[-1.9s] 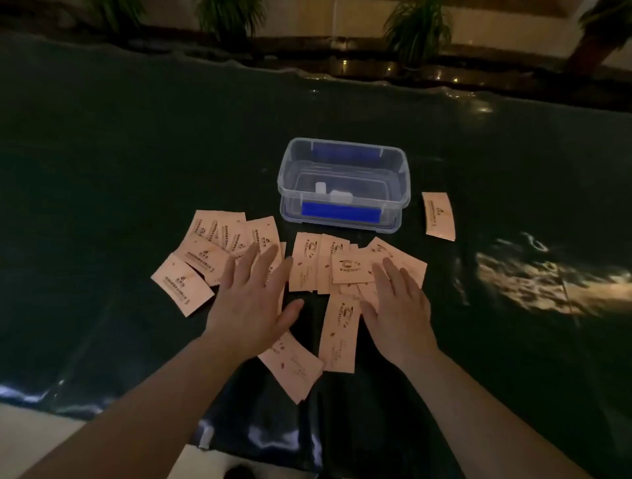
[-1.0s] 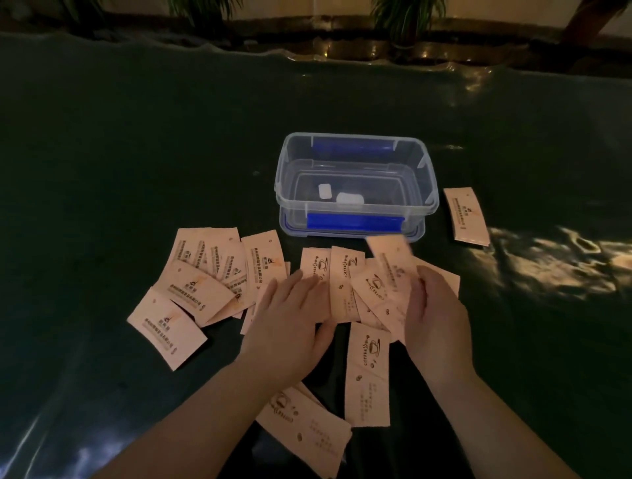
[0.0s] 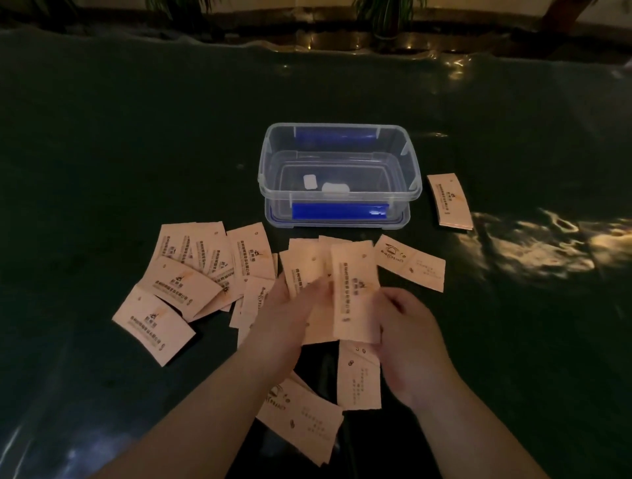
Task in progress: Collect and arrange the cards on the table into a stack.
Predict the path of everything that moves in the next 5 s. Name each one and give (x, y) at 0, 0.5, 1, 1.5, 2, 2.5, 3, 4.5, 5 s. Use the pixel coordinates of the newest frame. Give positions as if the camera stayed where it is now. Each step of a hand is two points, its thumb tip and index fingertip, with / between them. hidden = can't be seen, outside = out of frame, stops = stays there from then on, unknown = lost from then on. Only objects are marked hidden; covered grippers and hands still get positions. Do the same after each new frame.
stack of tan paper cards: (308, 294) (292, 291) (320, 304) (294, 294) (303, 293) (283, 279) (295, 279) (290, 301) (291, 308)
tan paper card: (410, 263) (410, 263) (410, 263) (410, 263) (410, 263) (410, 263) (410, 263) (403, 256) (294, 314)
tan paper card: (359, 367) (362, 338) (328, 309) hidden hidden hidden hidden hidden hidden
tan paper card: (355, 291) (293, 291) hidden hidden hidden hidden hidden hidden hidden
left hand: (324, 286)/(325, 270) (301, 287)/(298, 263) (341, 299)/(340, 278) (305, 282)/(298, 259) (314, 261)/(319, 253) (287, 270)/(289, 254) (307, 258)/(314, 251) (300, 296)/(297, 266) (311, 301)/(301, 270)
right hand: (368, 289)/(362, 284) (345, 355)/(367, 323) (348, 301)/(340, 299) (375, 295)/(394, 273) (350, 296)/(333, 299) (320, 272)/(347, 250) (355, 270)/(354, 262) (402, 270)/(409, 259) (311, 293)/(303, 292)

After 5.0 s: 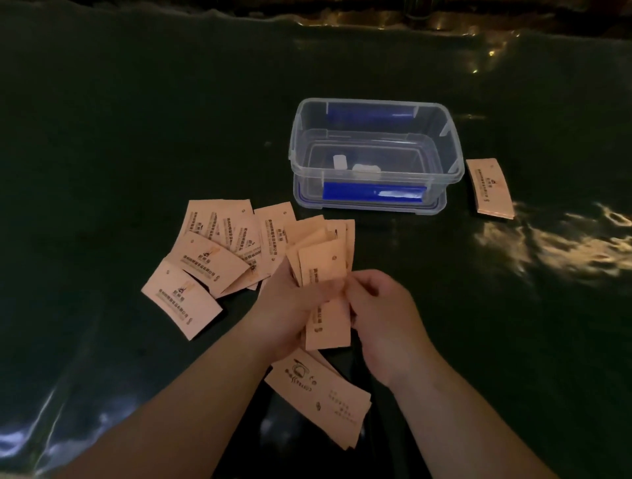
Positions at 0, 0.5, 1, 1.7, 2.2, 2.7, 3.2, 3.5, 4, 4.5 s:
stack of tan paper cards: (321, 288) (282, 276) (302, 288) (318, 276) (299, 279) (283, 280) (263, 274) (276, 277) (296, 279) (298, 282)
tan paper card: (319, 396) (309, 383) (397, 270) (353, 284) (302, 281) hidden hidden hidden hidden hidden
left hand: (343, 282)/(331, 251) (289, 266)/(288, 241) (307, 271)/(305, 248) (340, 259)/(346, 247) (305, 270)/(296, 237) (292, 269)/(281, 237) (272, 262)/(252, 229) (286, 267)/(269, 232) (306, 269)/(293, 238) (308, 271)/(291, 238)
right hand: (344, 274)/(335, 273) (299, 411)/(323, 349) (384, 289)/(421, 263) (360, 280)/(364, 279) (399, 287)/(407, 286) (327, 269)/(326, 277) (335, 266)/(351, 248) (365, 271)/(368, 255) (381, 300)/(384, 259) (396, 281)/(441, 233)

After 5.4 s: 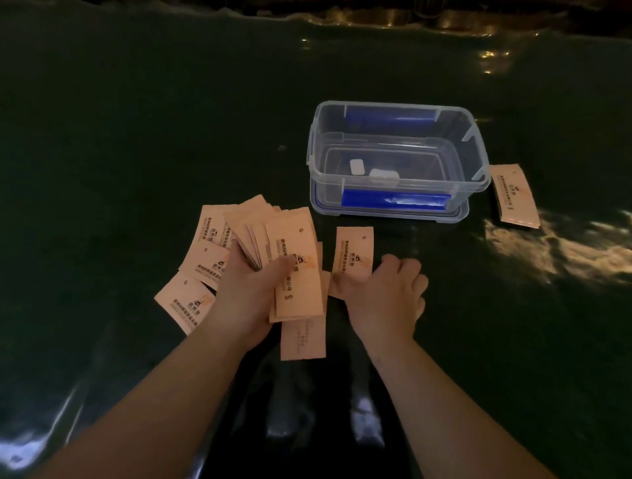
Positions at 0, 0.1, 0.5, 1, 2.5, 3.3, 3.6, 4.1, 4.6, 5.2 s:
stack of tan paper cards: (291, 265) (283, 261) (279, 259) (253, 266) (238, 258) (237, 268) (221, 280) (192, 284) (244, 281) (206, 305)
tan paper card: (291, 236) (291, 236) (291, 236) (291, 236) (291, 236) (315, 256) (218, 286) hidden hidden hidden
left hand: (288, 258)/(270, 223) (282, 255)/(262, 218) (289, 256)/(273, 225) (259, 260)/(232, 230) (242, 258)/(212, 224) (244, 269)/(215, 231) (226, 281)/(203, 245) (196, 279)/(171, 252) (250, 280)/(216, 233) (210, 314)/(189, 265)
right hand: (341, 271)/(383, 260) (339, 270)/(375, 258) (326, 257)/(332, 252) (296, 327)/(324, 293) (353, 261)/(353, 257) (331, 260)/(337, 257) (288, 274)/(284, 284) (293, 309)/(306, 256) (343, 347)/(323, 316) (296, 243)/(305, 231)

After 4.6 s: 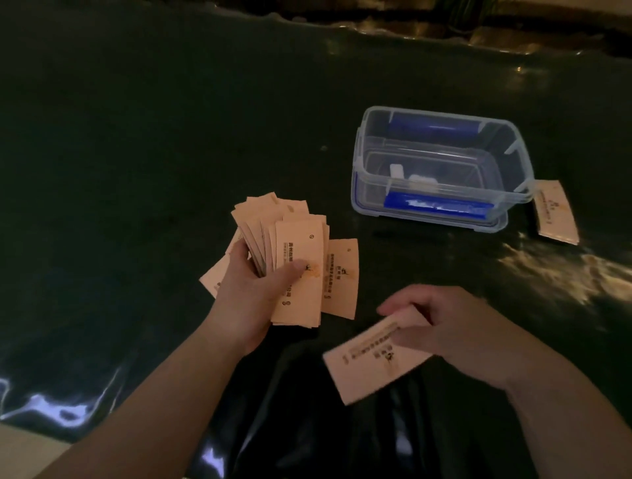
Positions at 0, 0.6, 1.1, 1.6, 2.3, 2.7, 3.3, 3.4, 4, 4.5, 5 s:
stack of tan paper cards: (291, 269) (255, 289) (241, 271) (274, 271) (254, 263) (254, 269) (228, 264) (236, 264) (229, 266) (215, 272) (178, 277)
tan paper card: (289, 265) (289, 265) (296, 264) (301, 266) (255, 263) hidden hidden hidden hidden hidden hidden
left hand: (301, 267)/(266, 222) (261, 296)/(238, 250) (246, 273)/(218, 243) (278, 267)/(269, 243) (259, 269)/(227, 233) (259, 279)/(238, 241) (226, 267)/(203, 238) (236, 268)/(213, 238) (223, 270)/(197, 244) (213, 274)/(198, 248) (183, 276)/(165, 244)
right hand: (387, 339)/(371, 307) (343, 237)/(351, 227) (295, 292)/(314, 246) (304, 268)/(302, 255) (342, 276)/(362, 263) (275, 265)/(284, 264) (340, 242)/(339, 240) (329, 246)/(330, 239) (285, 251)/(316, 225) (254, 271)/(254, 270) (254, 234)/(302, 220)

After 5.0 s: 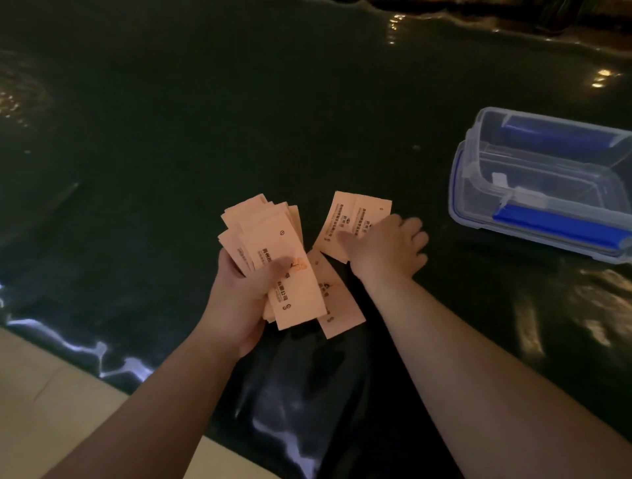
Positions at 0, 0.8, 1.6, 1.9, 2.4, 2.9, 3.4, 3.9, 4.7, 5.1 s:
stack of tan paper cards: (276, 267) (276, 263) (269, 265) (280, 271) (283, 250) (459, 262) outside outside outside outside
tan paper card: (334, 296) (334, 296) (302, 258) (282, 269) hidden hidden hidden hidden hidden hidden
left hand: (288, 267)/(263, 231) (284, 268)/(264, 233) (273, 267)/(253, 242) (291, 268)/(260, 236) (287, 244)/(260, 218) (476, 265)/(427, 215) outside/(583, 255) outside/(601, 291) outside/(590, 284) outside/(604, 293)
right hand: (343, 231)/(392, 222) (294, 264)/(298, 272) (322, 258)/(329, 258) (327, 240)/(329, 250) (357, 225)/(370, 214) (563, 272)/(564, 270) outside outside outside outside

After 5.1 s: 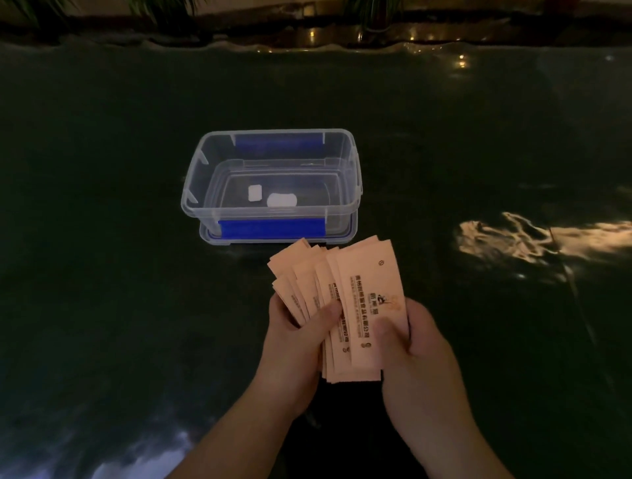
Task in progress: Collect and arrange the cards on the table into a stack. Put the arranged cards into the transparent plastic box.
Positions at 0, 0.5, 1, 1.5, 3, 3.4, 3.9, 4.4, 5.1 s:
stack of tan paper cards: (351, 308) (317, 324) (319, 324) (330, 334) (319, 355) (316, 356) (314, 356) (265, 306) (213, 157)
left hand: (340, 315)/(311, 279) (341, 341)/(298, 293) (336, 348)/(330, 302) (273, 379)/(259, 261) (308, 407)/(289, 303) (297, 415)/(275, 295) (299, 402)/(287, 312) (244, 331)/(244, 248) (209, 132)/(232, 142)
right hand: (373, 309)/(378, 290) (332, 340)/(341, 308) (318, 376)/(361, 293) (343, 391)/(377, 290) (321, 404)/(353, 295) (322, 414)/(345, 297) (315, 399)/(350, 303) (233, 407)/(319, 288) (187, 134)/(215, 114)

